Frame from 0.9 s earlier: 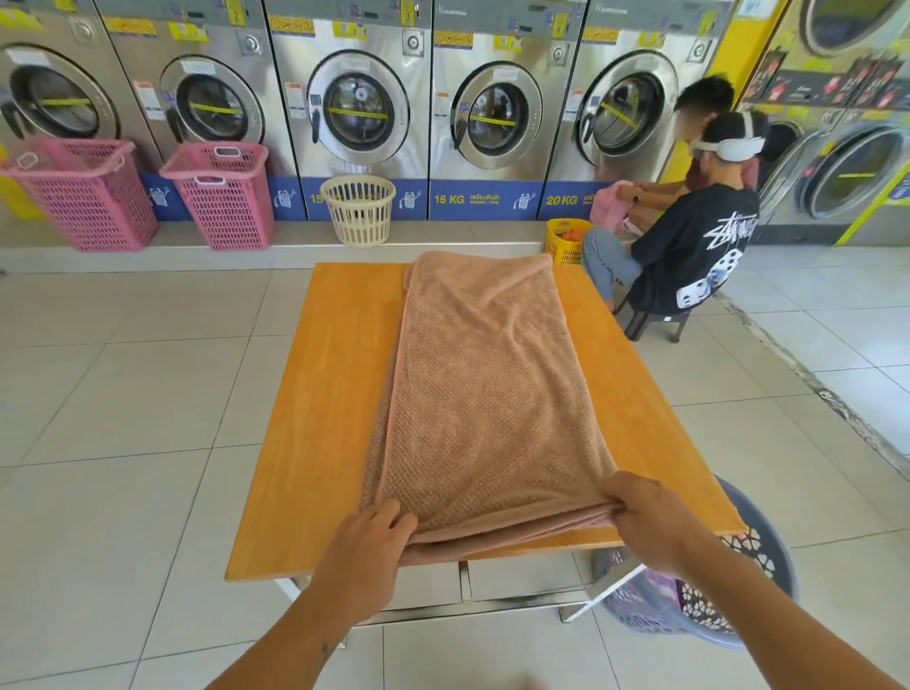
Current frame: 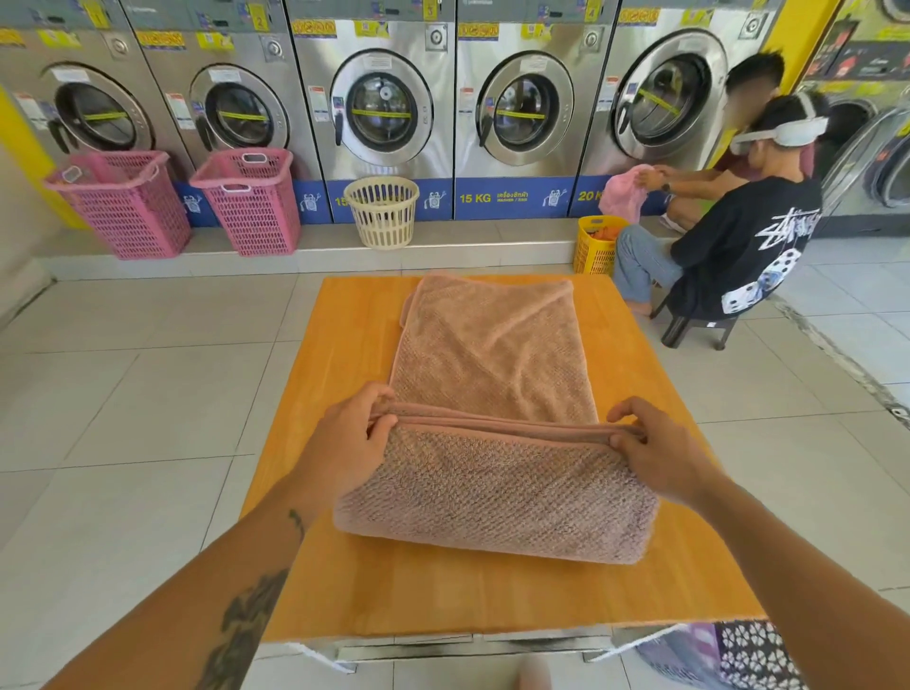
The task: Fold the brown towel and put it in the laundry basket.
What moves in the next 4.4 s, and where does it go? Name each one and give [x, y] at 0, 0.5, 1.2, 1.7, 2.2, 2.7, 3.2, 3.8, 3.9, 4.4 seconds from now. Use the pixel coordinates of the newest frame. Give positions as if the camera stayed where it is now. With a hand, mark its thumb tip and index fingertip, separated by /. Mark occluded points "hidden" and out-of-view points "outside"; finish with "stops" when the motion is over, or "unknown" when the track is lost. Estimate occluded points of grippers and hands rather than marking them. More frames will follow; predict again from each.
brown towel: [495, 434] [499, 399] [506, 383] [497, 365] [492, 374] [461, 400] [479, 355] [483, 366] [483, 370] [480, 418]
left hand: [394, 406]/[399, 392] [461, 420]/[466, 396] [417, 379]/[405, 350] [448, 413]/[452, 403] [411, 470]/[438, 429] [380, 405]/[396, 402] [393, 279]/[395, 280] [467, 349]/[449, 330] [464, 353]/[451, 332] [446, 388]/[429, 366]
right hand: [617, 428]/[606, 420] [579, 419]/[573, 392] [582, 356]/[570, 338] [545, 436]/[526, 398] [556, 467]/[520, 431] [593, 425]/[579, 414] [568, 296]/[566, 288] [525, 325]/[518, 311] [524, 342]/[519, 325] [536, 441]/[538, 417]

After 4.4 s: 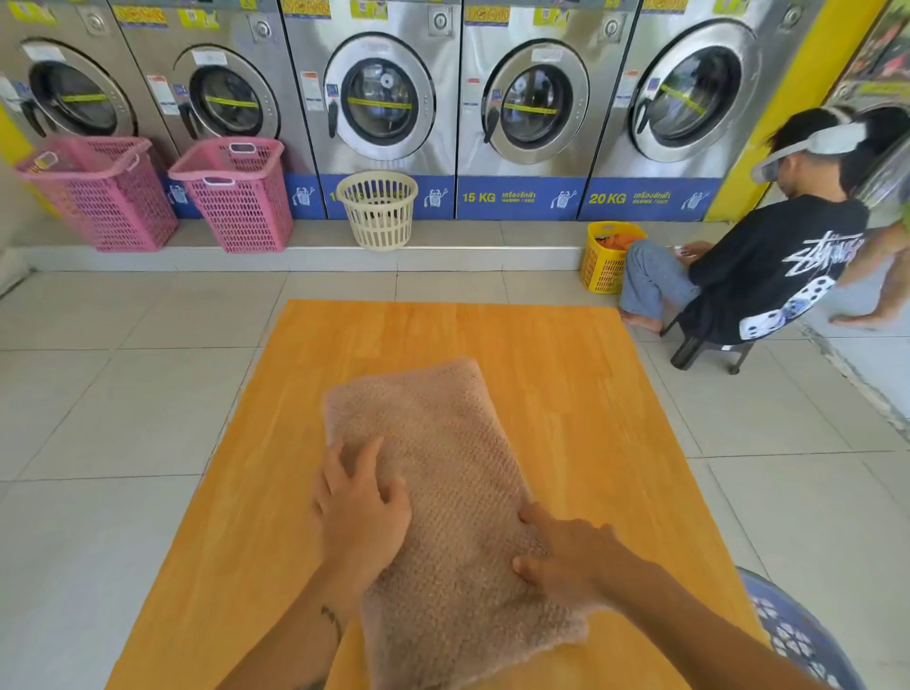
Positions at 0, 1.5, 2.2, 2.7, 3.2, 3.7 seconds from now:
brown towel: [441, 519] outside outside outside outside outside
left hand: [399, 479]/[383, 444] [408, 654]/[356, 605] [534, 680]/[489, 569] outside outside outside/[677, 681]
right hand: [509, 561]/[516, 514] outside/[593, 658] outside/[638, 661] outside outside outside

